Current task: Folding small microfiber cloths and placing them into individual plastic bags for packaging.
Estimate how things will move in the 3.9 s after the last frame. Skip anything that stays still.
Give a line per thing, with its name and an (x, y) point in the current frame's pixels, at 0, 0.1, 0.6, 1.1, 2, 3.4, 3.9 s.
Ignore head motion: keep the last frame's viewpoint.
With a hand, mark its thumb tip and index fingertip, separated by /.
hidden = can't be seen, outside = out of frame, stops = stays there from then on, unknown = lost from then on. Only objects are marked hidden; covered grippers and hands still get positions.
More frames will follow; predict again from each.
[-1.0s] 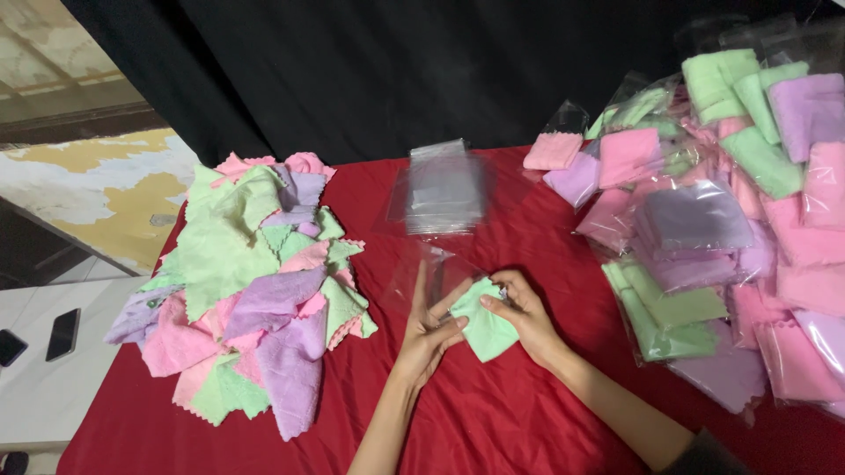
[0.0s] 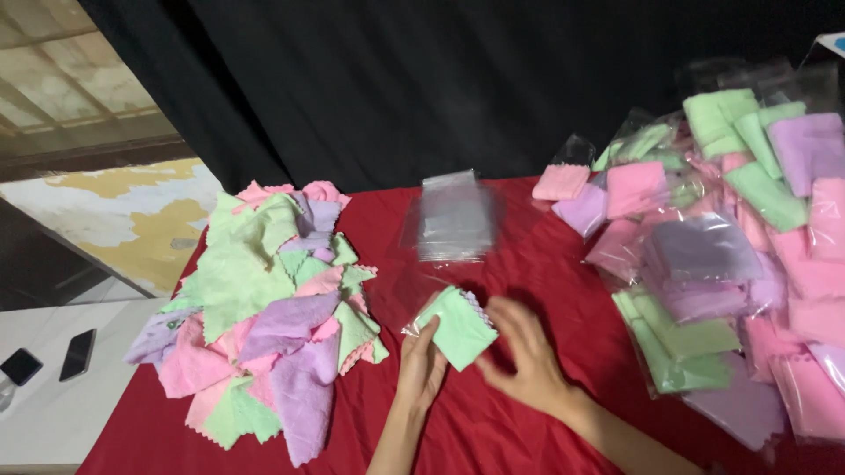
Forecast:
folded green microfiber cloth: (457, 327) (452, 326) (459, 344) (460, 339) (448, 330) (442, 311) (520, 277)
clear plastic bag: (429, 301) (427, 301) (438, 298) (434, 305) (432, 312) (448, 303) (524, 264)
left hand: (437, 318)/(439, 294) (433, 318)/(428, 291) (453, 326)/(432, 286) (399, 316)/(442, 294) (408, 317)/(430, 289) (430, 320)/(415, 310) (464, 337)/(456, 315)
right hand: (480, 354)/(488, 309) (463, 380)/(458, 332) (478, 373)/(452, 347) (485, 355)/(455, 336) (461, 380)/(449, 340) (547, 267)/(533, 253) (538, 282)/(576, 222)

